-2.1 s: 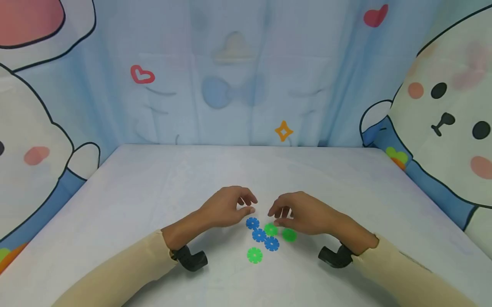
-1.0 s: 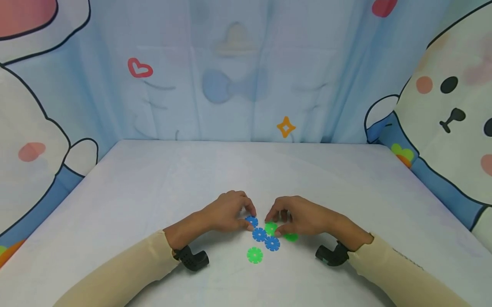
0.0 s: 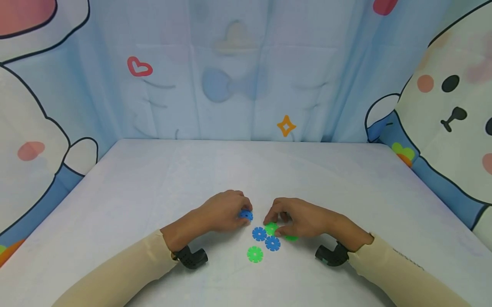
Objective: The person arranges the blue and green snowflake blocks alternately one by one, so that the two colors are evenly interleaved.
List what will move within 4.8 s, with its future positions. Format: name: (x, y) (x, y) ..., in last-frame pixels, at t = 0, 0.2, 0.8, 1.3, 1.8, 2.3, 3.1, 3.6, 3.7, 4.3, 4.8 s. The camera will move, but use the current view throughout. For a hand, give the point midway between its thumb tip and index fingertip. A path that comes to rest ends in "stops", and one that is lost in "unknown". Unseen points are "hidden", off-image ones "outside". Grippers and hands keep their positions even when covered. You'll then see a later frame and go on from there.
blue snowflake block: (246, 216) (245, 215) (243, 211) (244, 212) (244, 212) (241, 187) (235, 189) (235, 193) stops
green snowflake block: (271, 229) (272, 229) (274, 227) (274, 227) (274, 221) (263, 185) (251, 186) (248, 192) stops
left hand: (263, 215) (262, 215) (261, 214) (260, 213) (260, 210) (256, 186) (250, 186) (250, 190) stops
right hand: (283, 226) (284, 227) (284, 229) (284, 227) (285, 219) (276, 185) (263, 184) (259, 190) stops

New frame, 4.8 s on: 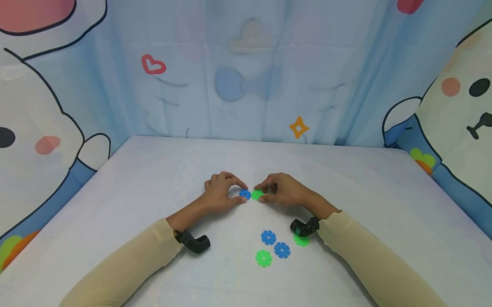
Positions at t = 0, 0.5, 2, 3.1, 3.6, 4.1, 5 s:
left hand: (260, 193) (260, 193) (260, 191) (270, 193) stops
right hand: (270, 193) (271, 192) (271, 185) (280, 232) stops

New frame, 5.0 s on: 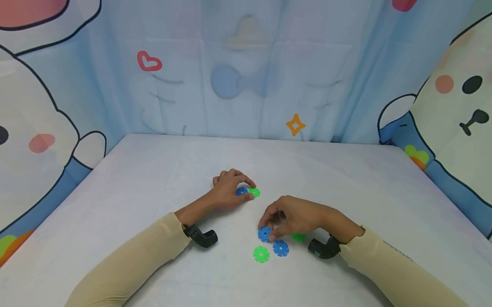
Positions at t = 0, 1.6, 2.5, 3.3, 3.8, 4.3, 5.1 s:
blue snowflake block: (265, 234) (268, 191) stops
right hand: (278, 232) (281, 190) (279, 191) (282, 190) (306, 228) (308, 234) (308, 234)

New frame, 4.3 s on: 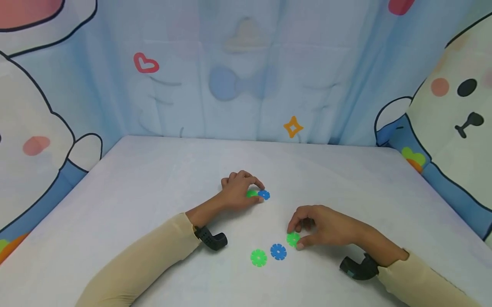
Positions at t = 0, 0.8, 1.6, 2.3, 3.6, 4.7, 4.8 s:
green snowflake block: (294, 239) (294, 239) (294, 237) (294, 236) (291, 218) (278, 192) (278, 192)
right hand: (305, 237) (305, 237) (304, 235) (304, 237) (301, 216) (290, 192) (290, 192)

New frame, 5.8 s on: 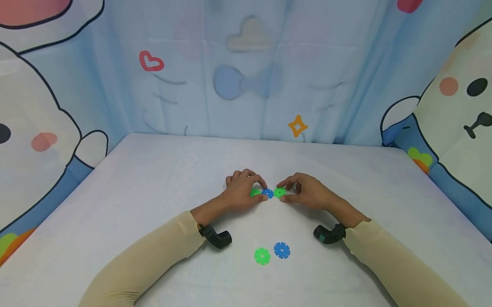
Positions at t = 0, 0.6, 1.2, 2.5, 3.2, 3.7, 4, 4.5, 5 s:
left hand: (279, 190) (279, 190) (279, 190) (284, 192) (293, 192) stops
right hand: (293, 192) (293, 192) (294, 192) (297, 243) (295, 249) stops

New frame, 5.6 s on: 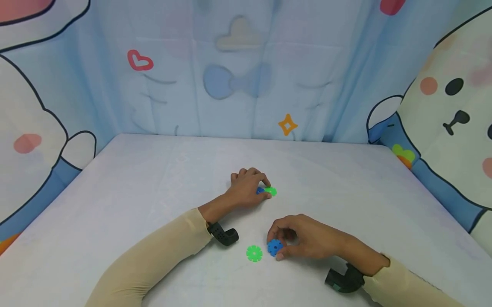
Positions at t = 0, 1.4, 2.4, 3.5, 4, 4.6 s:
blue snowflake block: (274, 247) (280, 209) (282, 188) stops
right hand: (284, 247) (292, 208) (294, 188) stops

